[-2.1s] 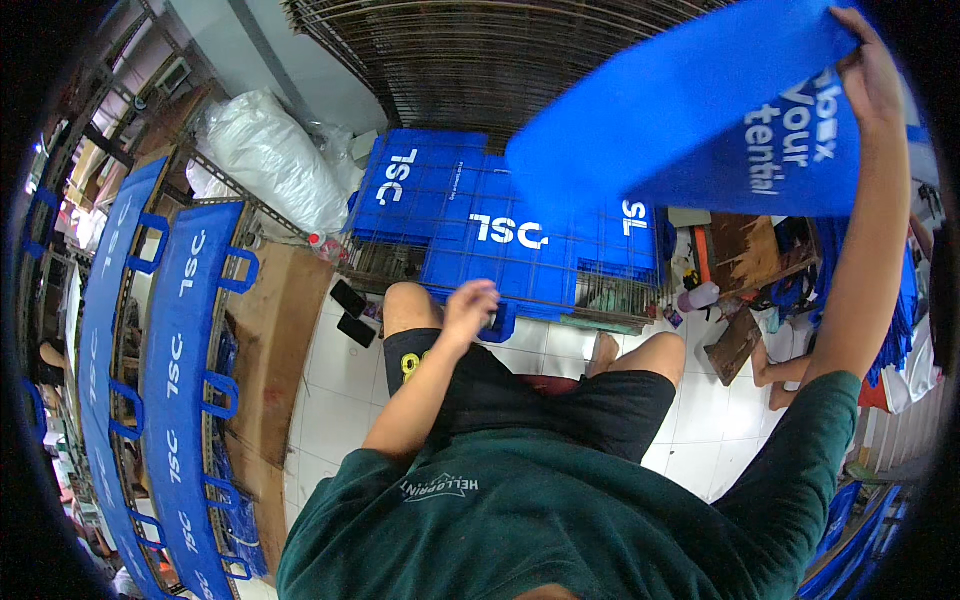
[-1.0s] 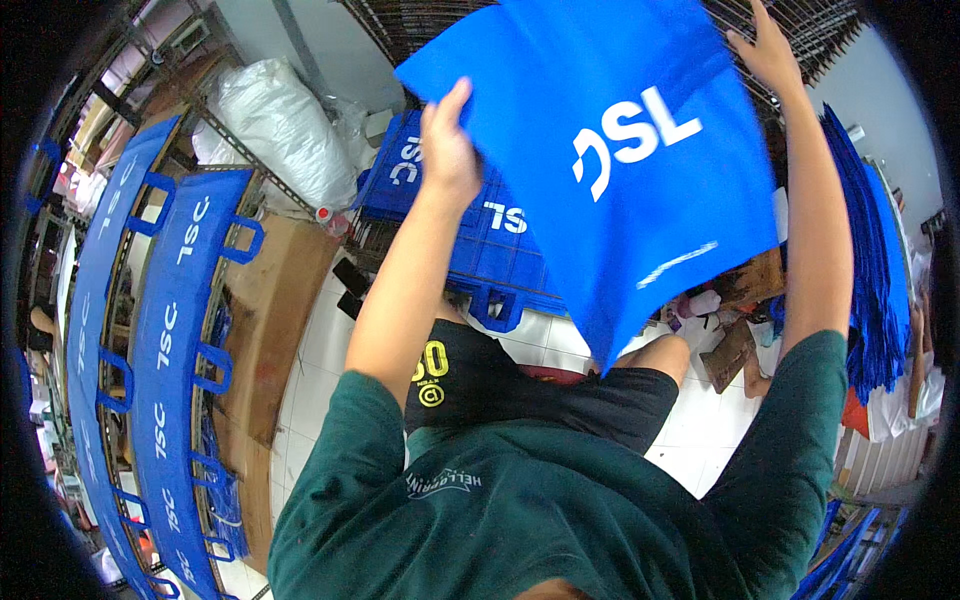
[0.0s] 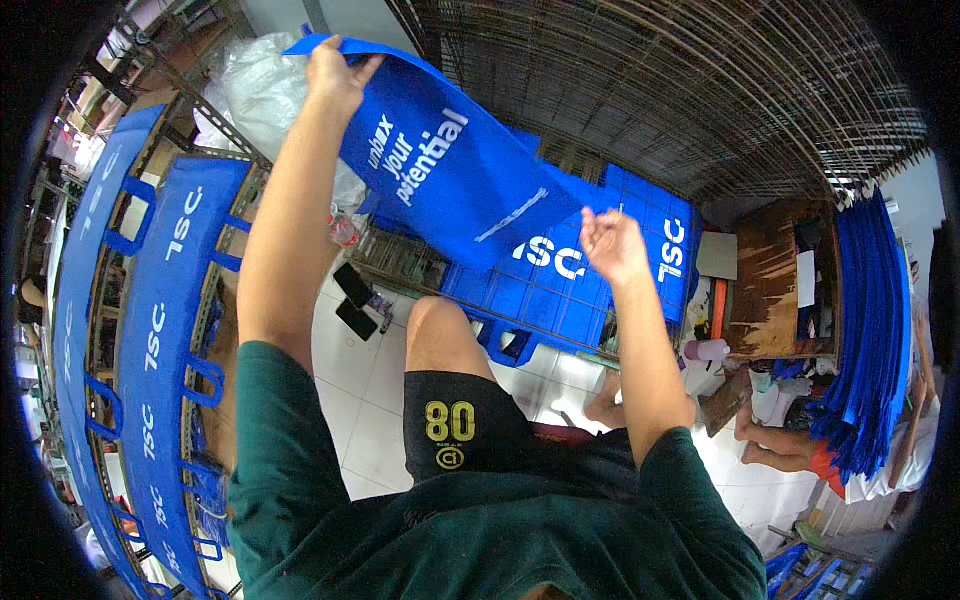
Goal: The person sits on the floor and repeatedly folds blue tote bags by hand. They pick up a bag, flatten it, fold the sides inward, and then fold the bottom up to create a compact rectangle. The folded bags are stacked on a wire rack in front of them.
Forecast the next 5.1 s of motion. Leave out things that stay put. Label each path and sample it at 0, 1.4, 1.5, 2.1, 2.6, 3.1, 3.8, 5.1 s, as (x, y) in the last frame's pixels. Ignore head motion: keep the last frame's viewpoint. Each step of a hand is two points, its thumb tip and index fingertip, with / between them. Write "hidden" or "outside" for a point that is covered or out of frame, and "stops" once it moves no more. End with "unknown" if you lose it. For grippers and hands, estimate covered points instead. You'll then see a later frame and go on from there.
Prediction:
blue DSL tote bag: (442, 165) (571, 240) (563, 234) (542, 254) (545, 250) (557, 247) stops
blue DSL tote bag: hidden hidden hidden hidden hidden hidden (893, 265) (760, 357)
left hand: (337, 38)/(350, 35) (454, 248)/(467, 208) (454, 251)/(454, 223) (449, 270)/(444, 258) (448, 269)/(446, 256) (446, 259)/(433, 243) (535, 272)/(530, 252) (809, 324)/(801, 257)
right hand: (605, 216)/(606, 217) (681, 298)/(686, 262) (645, 308)/(654, 284) (601, 331)/(608, 319) (602, 328)/(610, 320) (619, 315)/(629, 306) (893, 314)/(906, 305) (739, 466)/(726, 414)

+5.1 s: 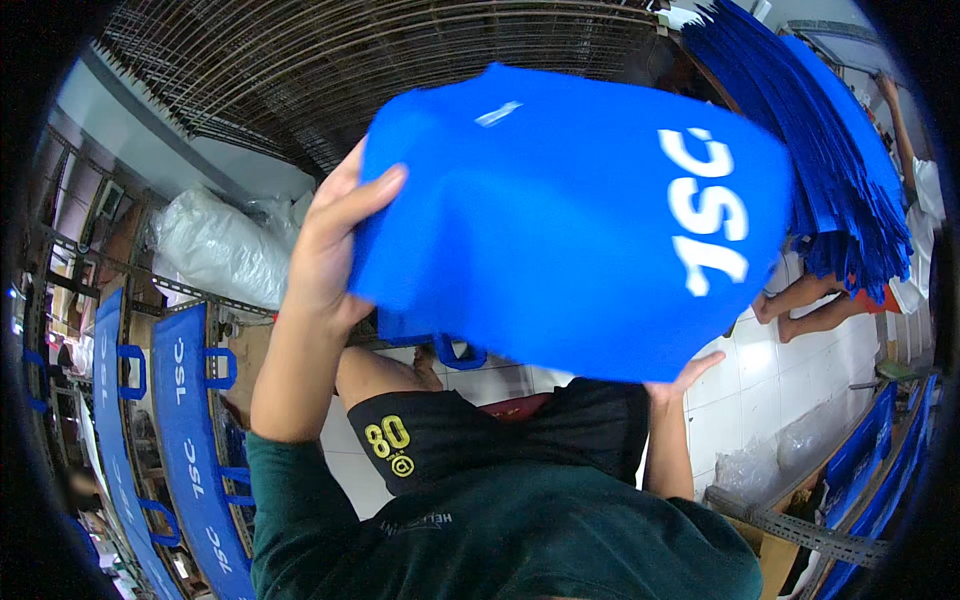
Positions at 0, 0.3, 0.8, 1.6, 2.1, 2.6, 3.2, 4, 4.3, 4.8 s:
blue DSL tote bag: (578, 225) (496, 297) (548, 163) (560, 197) (555, 196) stops
left hand: (404, 166)/(419, 116) (340, 255)/(347, 218) (426, 157)/(427, 139) (494, 253)/(493, 244) (499, 255)/(495, 253) (498, 255)/(487, 254) (515, 344)/(497, 336) (485, 391)/(464, 387) (484, 393)/(462, 388) (489, 390)/(472, 379)
right hand: (723, 353)/(676, 306) (679, 311)/(665, 289) (673, 143)/(667, 137) (649, 214)/(657, 203) (653, 212)/(652, 205) (646, 211)/(649, 200) (652, 226)/(655, 209) (623, 320)/(627, 311) (621, 320)/(626, 312) (618, 327)/(620, 313)

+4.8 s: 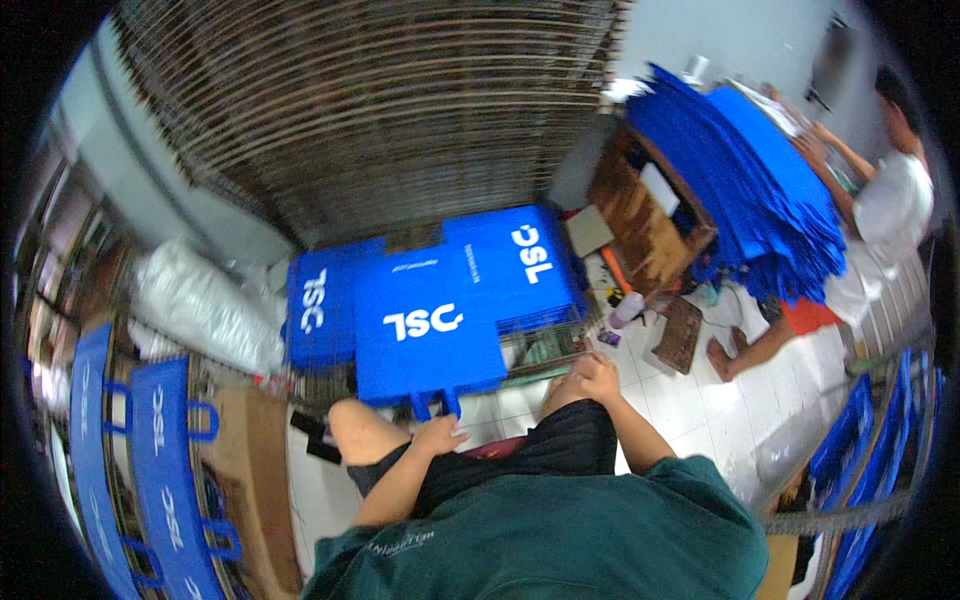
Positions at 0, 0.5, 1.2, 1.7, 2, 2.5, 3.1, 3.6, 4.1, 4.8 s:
blue DSL tote bag: hidden hidden hidden hidden hidden hidden hidden hidden (796, 119) (757, 138)
left hand: (469, 438)/(453, 430) (504, 449)/(493, 438) (506, 436)/(495, 430) (504, 435)/(493, 430) (502, 436)/(491, 428) (501, 435)/(490, 426) (500, 440)/(489, 429) (495, 439)/(485, 431) (488, 437)/(477, 429) (485, 432)/(474, 425)
right hand: (582, 374)/(582, 362) (578, 371)/(581, 361) (575, 365)/(580, 353) (575, 366)/(580, 355) (574, 367)/(580, 356) (574, 368)/(578, 359) (576, 371)/(580, 360) (614, 315)/(616, 296) (810, 141)/(801, 151) (793, 164)/(791, 173)

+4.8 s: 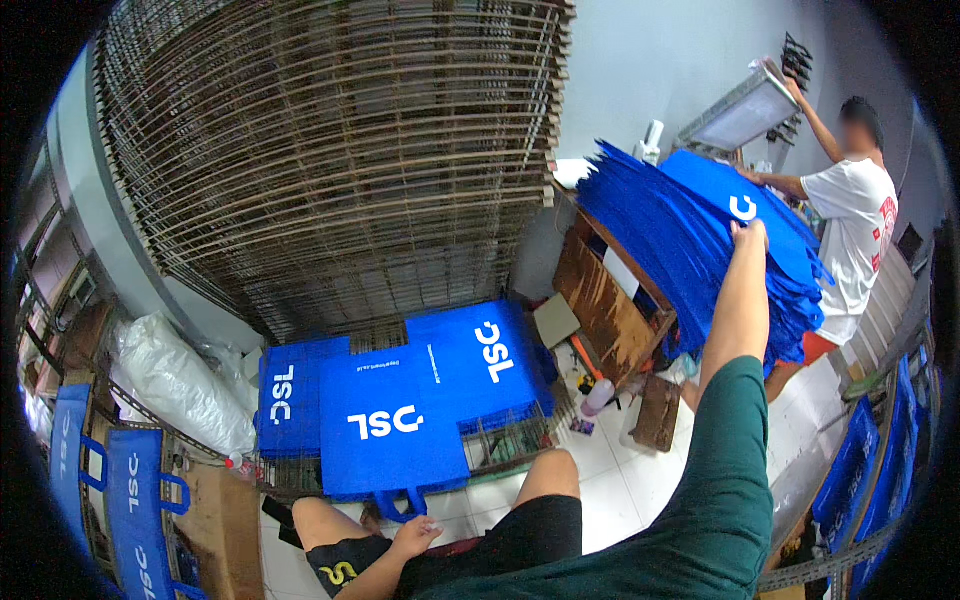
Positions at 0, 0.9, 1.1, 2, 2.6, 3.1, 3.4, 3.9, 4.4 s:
blue DSL tote bag: (727, 195) (744, 183) (761, 272) (418, 406) (289, 429) (258, 356) (268, 380) (312, 392) (314, 399)
left hand: (451, 527)/(441, 519) (531, 454)/(531, 448) (512, 384)/(556, 403) (241, 375)/(265, 365) (171, 396)/(183, 390) (175, 348)/(181, 342) (196, 389)/(200, 383) (277, 433)/(267, 434) (281, 438)/(266, 436)
right hand: (768, 216)/(767, 225) (835, 36)/(827, 44) (827, 24)/(814, 33) (564, 437)/(517, 442) (413, 415)/(406, 403) (308, 326)/(304, 308) (327, 375)/(334, 354) (357, 417)/(360, 407) (364, 433)/(365, 430)

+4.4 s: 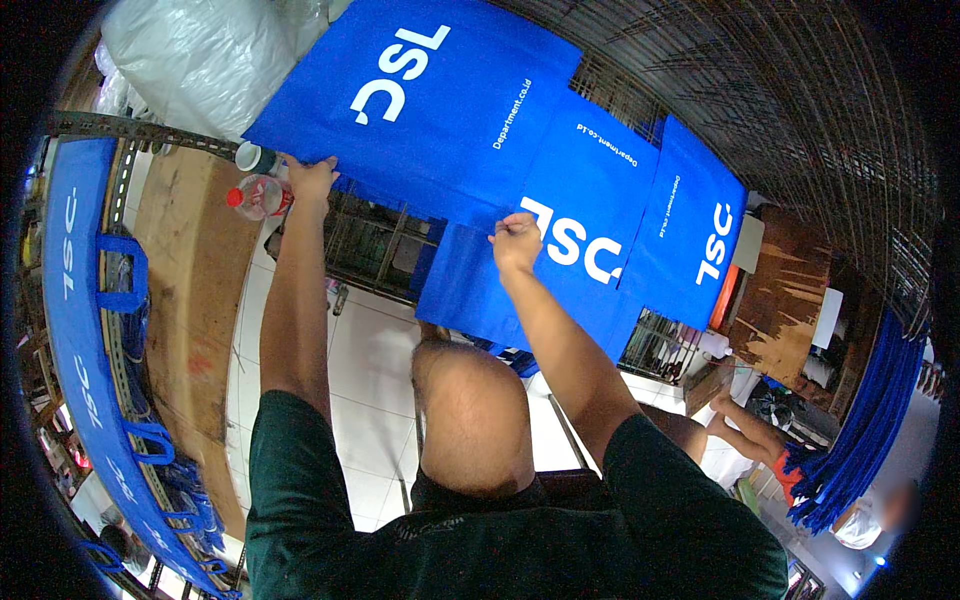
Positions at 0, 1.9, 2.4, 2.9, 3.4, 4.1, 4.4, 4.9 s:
blue DSL tote bag: (423, 102) (435, 85) stops
blue DSL tote bag: hidden (880, 393) (852, 415) (802, 446) (705, 485) (638, 430) (571, 461) (653, 351)
hinged wire rack shelf: hidden (624, 221) (574, 214) (589, 213) stops
left hand: (334, 160)/(304, 147) (460, 251)/(477, 265) (443, 282)/(446, 290) (729, 580)/(744, 550) (778, 507)/(786, 484) outside (464, 555)/(492, 459) (514, 421)/(535, 244)
right hand: (500, 222)/(506, 220) (861, 491)/(863, 483) unknown

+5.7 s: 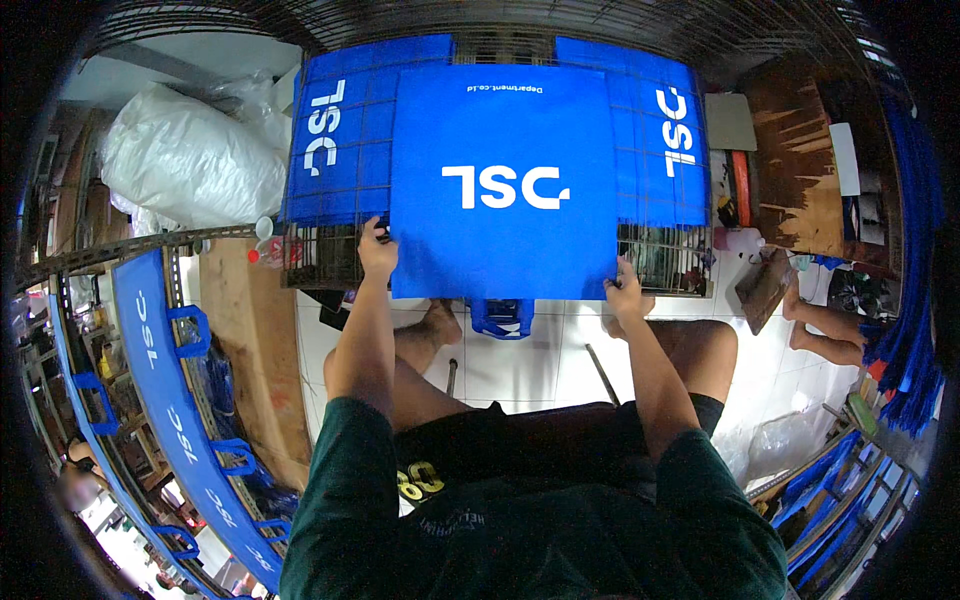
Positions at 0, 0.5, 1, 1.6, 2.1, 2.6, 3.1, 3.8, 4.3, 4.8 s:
blue DSL tote bag: hidden hidden hidden hidden hidden hidden hidden (888, 378) (524, 521) (312, 408)
left hand: (395, 241)/(378, 218) (390, 242)/(378, 218) (388, 238)/(377, 215) (383, 221)/(354, 201) (403, 235)/(374, 202) (470, 317)/(454, 281) (575, 291)/(568, 253) (558, 330)/(586, 239) (105, 522)/(68, 373) (87, 413)/(84, 366)
right hand: (609, 284)/(619, 258) (606, 288)/(615, 267) (608, 286)/(615, 268) (712, 254)/(733, 234) unknown

